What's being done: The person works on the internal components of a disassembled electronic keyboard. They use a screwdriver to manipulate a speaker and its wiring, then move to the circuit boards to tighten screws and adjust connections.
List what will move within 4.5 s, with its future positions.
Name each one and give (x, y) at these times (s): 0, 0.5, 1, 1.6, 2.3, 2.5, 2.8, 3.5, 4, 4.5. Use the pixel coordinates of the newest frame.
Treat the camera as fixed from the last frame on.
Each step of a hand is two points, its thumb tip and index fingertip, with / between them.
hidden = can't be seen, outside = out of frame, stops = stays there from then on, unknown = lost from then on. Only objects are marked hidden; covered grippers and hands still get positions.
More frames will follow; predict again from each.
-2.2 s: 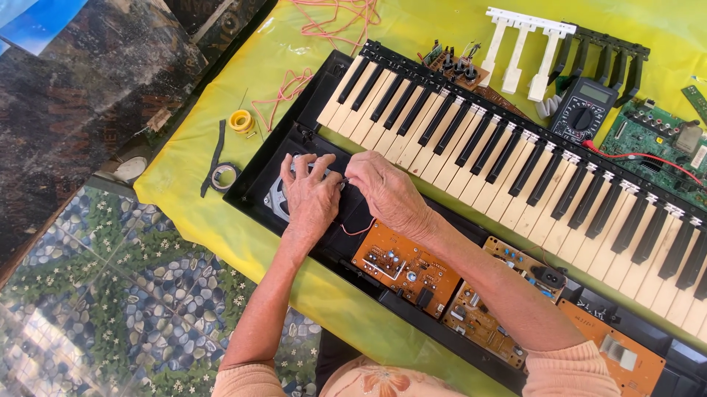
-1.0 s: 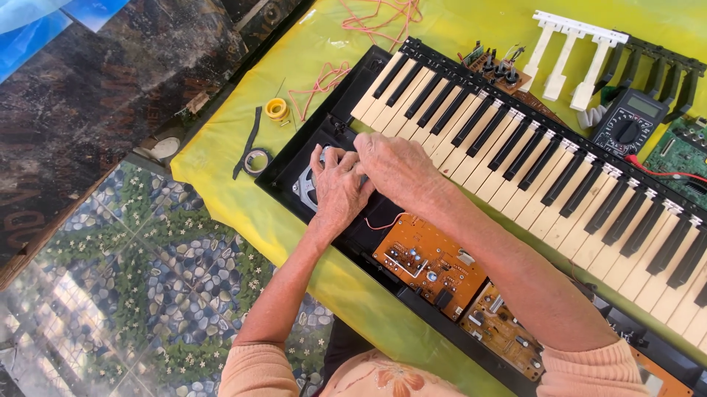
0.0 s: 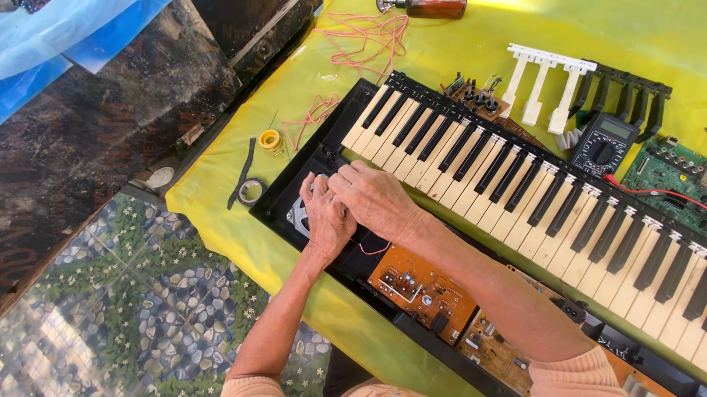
clear-handled tester screwdriver: hidden hidden hidden hidden (502, 294) (497, 302) (511, 349) (515, 335) (538, 349) (514, 313)
left hand: (353, 198)/(343, 209) (352, 199)/(346, 208) (358, 204)/(350, 209) (362, 204)/(367, 201) (413, 244)/(415, 239) (427, 271)/(429, 267) (416, 283)/(421, 280) (381, 278)/(394, 262) (396, 278)/(403, 269) (424, 302)/(419, 287)
right hand: (333, 195)/(343, 189) (338, 194)/(344, 188) (343, 194)/(351, 192) (403, 193)/(409, 185) (488, 293)/(488, 281) (482, 301)/(481, 290) (493, 345)/(490, 330) (510, 366)/(516, 353) (520, 343)/(527, 332) (500, 312)/(509, 304)

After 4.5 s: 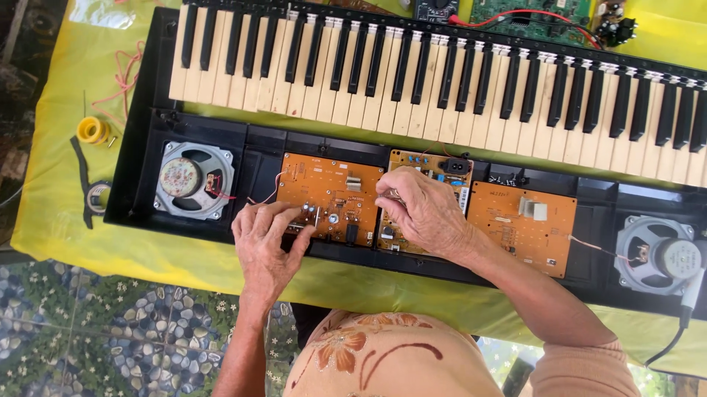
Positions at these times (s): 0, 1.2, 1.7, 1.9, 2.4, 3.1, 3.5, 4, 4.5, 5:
clear-handled tester screwdriver: (390, 194) (508, 135) (659, 154) (665, 176) (648, 249) (633, 247) (602, 238) (585, 239) stops
left hand: (312, 224)/(300, 213) (325, 226)/(313, 230) (322, 228)/(312, 226) (354, 227)/(347, 214) (498, 250)/(522, 228) (514, 210)/(538, 201) (524, 207)/(542, 206) (530, 207)/(542, 206) (521, 211)/(537, 208) (508, 213)/(531, 205)
right hand: (379, 199)/(382, 188) (517, 130)/(543, 127) (705, 142)/outside (695, 169)/outside (626, 233)/(632, 230) (615, 235)/(619, 233) (589, 236)/(595, 227) (573, 233)/(581, 233) (571, 235)/(575, 241) (575, 236)/(583, 243)

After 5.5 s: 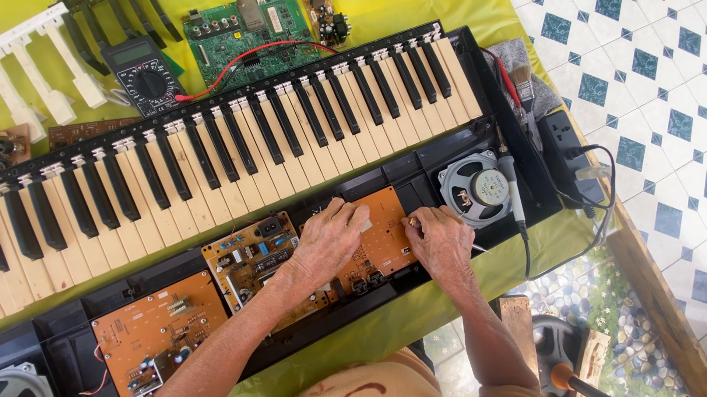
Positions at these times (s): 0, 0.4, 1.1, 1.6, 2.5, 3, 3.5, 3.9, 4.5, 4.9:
left hand: (350, 229)/(359, 219) (349, 231)/(355, 216) (321, 294)/(311, 278) (326, 296)/(316, 271) (327, 287)/(319, 282) (328, 297)/(314, 280) (315, 309)/(307, 291) (310, 299)/(306, 292) (313, 297)/(305, 299) (314, 297)/(307, 299)

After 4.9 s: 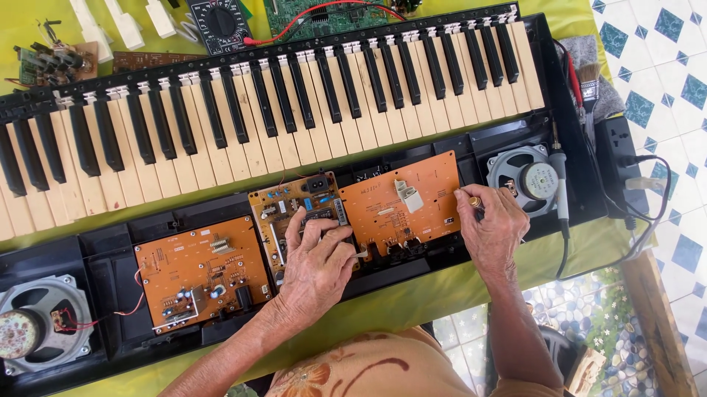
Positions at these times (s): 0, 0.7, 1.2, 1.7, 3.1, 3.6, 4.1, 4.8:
clear-handled tester screwdriver: (474, 203) (464, 202) stops
left hand: (353, 256)/(348, 256) (348, 251)/(347, 257) (351, 254)/(351, 258) (348, 250)/(349, 256) (351, 250)/(354, 257) (351, 249)/(355, 258) (353, 252)/(356, 260) (359, 245)/(362, 232)
right hand: (460, 187)/(466, 194) (454, 193)/(460, 198) (454, 196)/(457, 199) (450, 194)/(456, 197) (450, 199)/(456, 202) (455, 201)/(457, 204) (451, 200)/(459, 205) (447, 202)/(457, 204)

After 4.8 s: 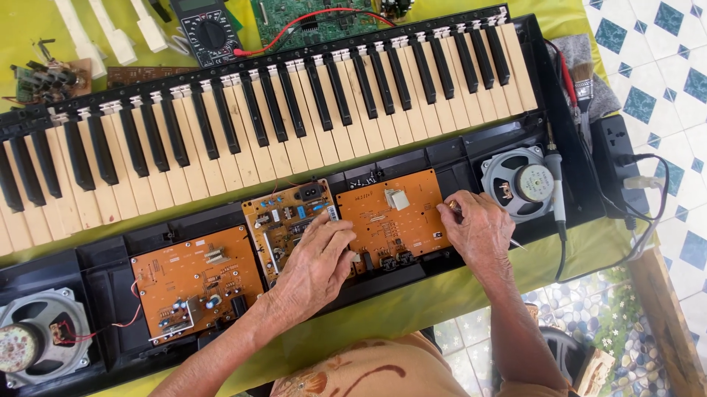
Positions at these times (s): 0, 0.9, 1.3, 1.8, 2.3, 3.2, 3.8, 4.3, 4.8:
clear-handled tester screwdriver: (454, 207) (454, 206) (477, 211) (453, 189) (384, 175) (387, 180) (452, 150) (448, 173) (464, 172)
left hand: (352, 252)/(355, 240) (356, 274)/(359, 244) (356, 269)/(362, 242) (361, 269)/(368, 237) (355, 259)/(369, 240) (358, 260)/(370, 240) (348, 262)/(377, 226) (351, 254)/(378, 228) (358, 270)/(377, 227)
right hand: (441, 206)/(451, 208) (443, 205)/(451, 206) (464, 199)/(462, 197) (443, 193)/(444, 180) (371, 183)/(367, 177) (370, 185)/(369, 184) (431, 151)/(436, 150) (432, 174)/(433, 170) (448, 172)/(447, 168)

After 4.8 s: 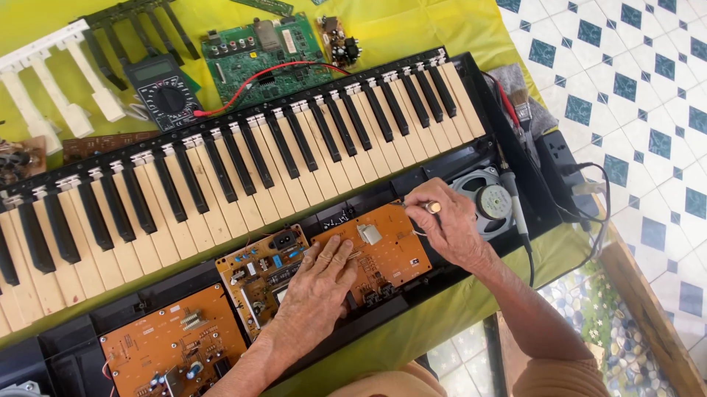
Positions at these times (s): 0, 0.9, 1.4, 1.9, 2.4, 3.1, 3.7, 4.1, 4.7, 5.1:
clear-handled tester screwdriver: (425, 206) (427, 257) (384, 270) (416, 256) (455, 265) (452, 246) (463, 273) (466, 271) (465, 287) (453, 295)
left hand: (340, 308)/(353, 263) (339, 303)/(355, 262) (342, 307)/(355, 263) (341, 304)/(355, 263) (341, 309)/(354, 263) (344, 310)/(352, 248) stops
right hand: (411, 208)/(410, 203) (404, 256)/(413, 250) (381, 279)/(381, 266) (399, 259)/(407, 257) (450, 263)/(447, 264) (444, 242)/(445, 244) (446, 266)/(448, 266) (449, 264)/(451, 264) (447, 282)/(448, 280) (450, 297)/(442, 293)

